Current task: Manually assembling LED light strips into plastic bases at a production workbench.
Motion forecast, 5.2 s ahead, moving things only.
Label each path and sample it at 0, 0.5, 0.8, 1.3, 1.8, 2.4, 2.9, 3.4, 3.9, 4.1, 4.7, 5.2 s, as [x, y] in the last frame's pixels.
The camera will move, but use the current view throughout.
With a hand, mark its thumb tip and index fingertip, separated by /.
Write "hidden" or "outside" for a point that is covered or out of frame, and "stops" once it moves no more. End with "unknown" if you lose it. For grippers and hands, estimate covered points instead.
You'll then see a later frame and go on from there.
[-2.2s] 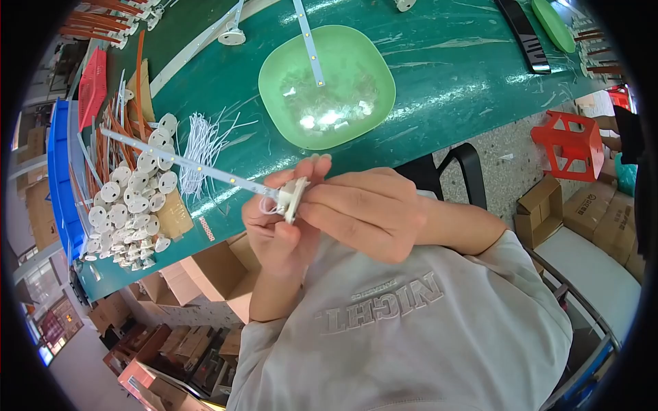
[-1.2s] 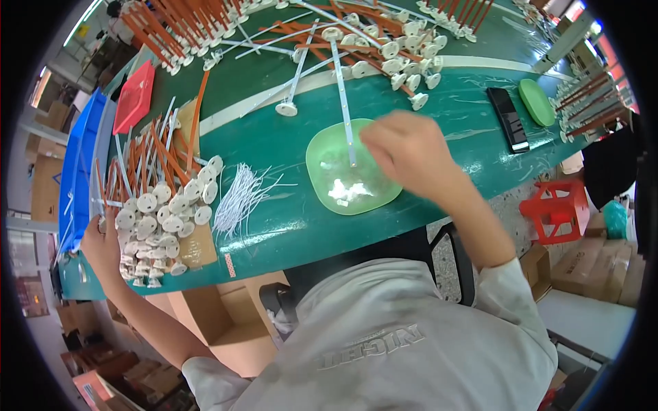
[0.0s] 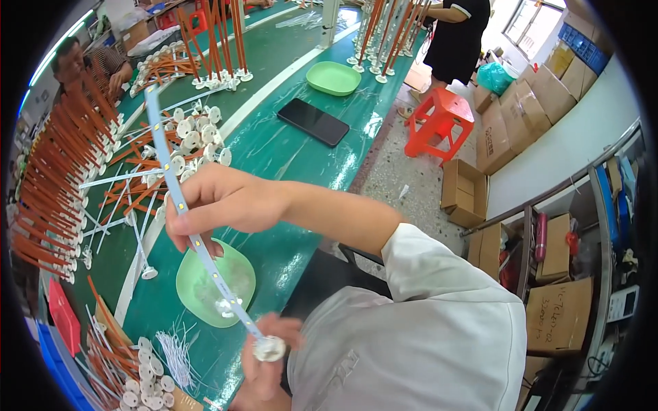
LED strip with white round base: [191, 228] [148, 263] [159, 267] [159, 290] [160, 293] [168, 296] [171, 296] [178, 301] [157, 315] [149, 329] [138, 333] [137, 362]
left hand: [245, 349]/[262, 310] [225, 341]/[233, 314] [234, 341]/[239, 311] [246, 344]/[236, 318] [246, 359]/[231, 333] [223, 355]/[221, 331] [217, 352]/[220, 330] [206, 352]/[219, 327] [202, 354]/[204, 318] [207, 347]/[198, 309] [217, 336]/[205, 303] [208, 370]/[188, 335]
right hand: [176, 224]/[183, 241] [245, 331]/[238, 325] [252, 334]/[246, 330] [249, 335]/[240, 334] [259, 348]/[243, 346] [226, 266]/[218, 265] [227, 268]/[222, 269] [232, 271]/[224, 273] [242, 313]/[234, 311] [250, 339]/[244, 338] [250, 336]/[244, 332] [247, 342]/[240, 339]

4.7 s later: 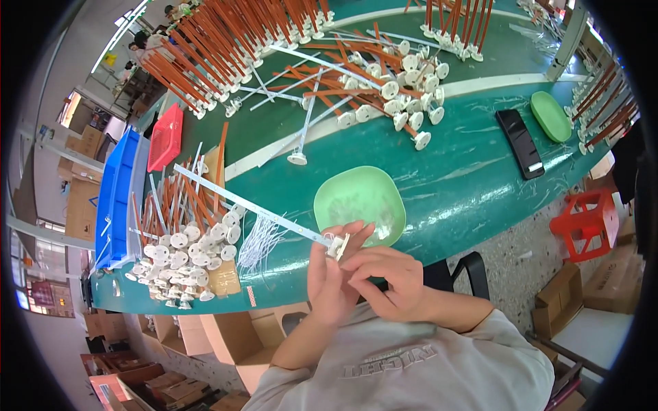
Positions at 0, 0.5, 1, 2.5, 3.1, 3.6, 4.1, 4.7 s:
LED strip with white round base: [257, 210] [233, 231] [227, 230] [272, 282] [268, 278] [269, 298] [290, 332] [219, 321]
left hand: [331, 261]/[341, 225] [294, 283]/[301, 240] [273, 283]/[283, 241] [317, 322]/[307, 265] [300, 319]/[308, 268] [313, 331]/[309, 269] [338, 354]/[332, 300] [320, 328]/[302, 283]
right hand: [355, 280]/[356, 275] [343, 280]/[343, 275] [340, 279]/[342, 275] [340, 285]/[335, 280] [333, 291]/[331, 288] [343, 297]/[344, 296] [355, 330]/[357, 329] [357, 315]/[355, 310]

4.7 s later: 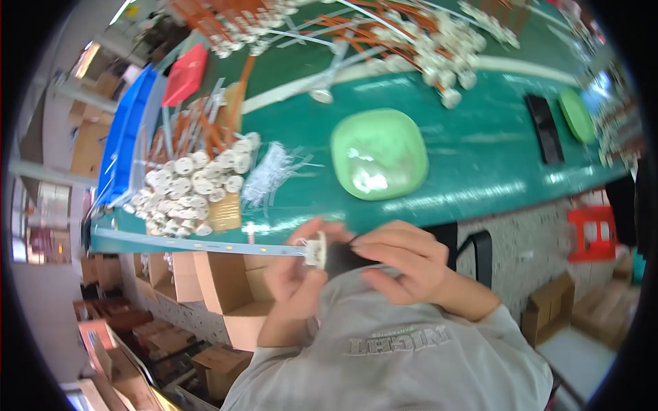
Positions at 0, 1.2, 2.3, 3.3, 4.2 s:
LED strip with white round base: [334, 64] [320, 71] [314, 151] [257, 204] [281, 212]
left hand: [322, 269]/[311, 215] [296, 209]/[305, 201] [343, 240]/[349, 207] [331, 230]/[314, 189] [327, 286]/[332, 224]
right hand: [365, 260]/[365, 252] [322, 121]/[319, 107] [366, 228]/[359, 218] [388, 177]/[385, 173] [363, 251]/[353, 244]

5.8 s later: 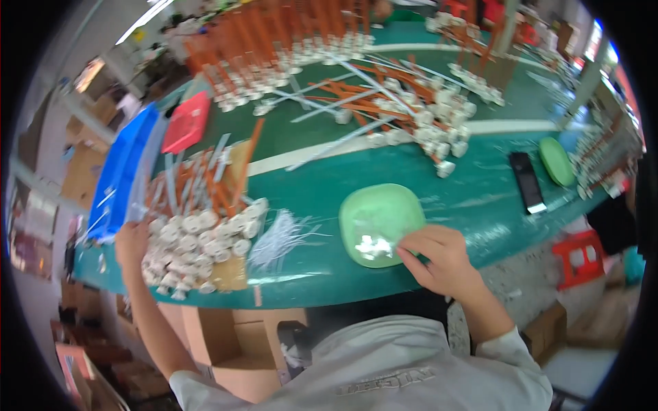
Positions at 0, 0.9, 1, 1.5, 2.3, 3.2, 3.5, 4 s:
LED strip with white round base: [377, 86] [375, 85] [377, 79] [462, 65] [380, 209] [349, 218] [352, 225] [357, 231]
left hand: [142, 221]/[137, 227] [325, 262]/[324, 256] [325, 262]/[324, 256] [325, 263]/[325, 258] [373, 281]/[379, 249] [365, 288]/[364, 256] [377, 289]/[367, 258] [372, 289]/[362, 259]
right hand: [407, 250]/[408, 245] [415, 115]/[414, 112] [416, 114]/[415, 110] [445, 86]/[447, 87] [388, 221]/[390, 207] [383, 278]/[381, 271] [385, 282]/[384, 268] [395, 267]/[391, 262]

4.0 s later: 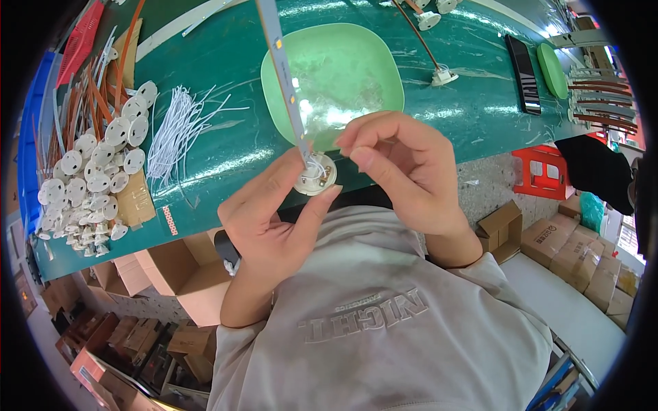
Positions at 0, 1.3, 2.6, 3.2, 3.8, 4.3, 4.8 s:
LED strip with white round base: [288, 90] [338, 102] [369, 102] [289, 98] [218, 85] [218, 81] [196, 148]
left hand: [324, 190]/[303, 143] [342, 230]/[339, 172] [347, 201]/[336, 160] [314, 187]/[293, 150] [268, 185]/[245, 144] [266, 184]/[243, 142] [280, 233]/[271, 123]
right hand: [361, 154]/[355, 147] [353, 198]/[352, 185] [363, 191]/[354, 176] [444, 103]/[444, 98] [377, 92]/[366, 80] [374, 95]/[368, 88] [334, 199]/[343, 194]

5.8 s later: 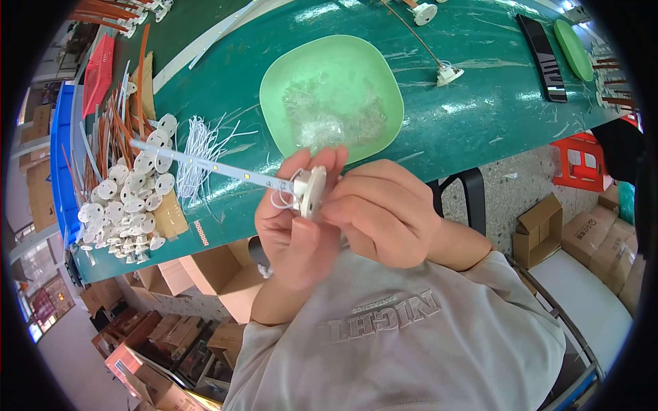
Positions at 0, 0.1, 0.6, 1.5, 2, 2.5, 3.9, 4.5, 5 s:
LED strip with white round base: [226, 170] [217, 164] [226, 163] [175, 129] [59, 215] hidden hidden hidden hidden
LED strip with white round base: [416, 36] [416, 36] [416, 36] [416, 36] [416, 36] [416, 36] [266, 111] [291, 137] [256, 158]
left hand: [305, 241]/[302, 148] [307, 229]/[297, 142] [290, 215]/[296, 138] [314, 193]/[288, 134] [76, 224]/[73, 232] [74, 237]/[68, 243] [306, 223]/[326, 168] [316, 231]/[344, 196] [325, 239]/[323, 254]
right hand: [330, 203]/[335, 201] [331, 195]/[337, 193] [330, 184]/[333, 185] [335, 179]/[332, 175] [390, 125]/[390, 121] [469, 48]/[473, 37] [351, 204]/[350, 201] [352, 216]/[350, 214] [365, 235]/[354, 231]

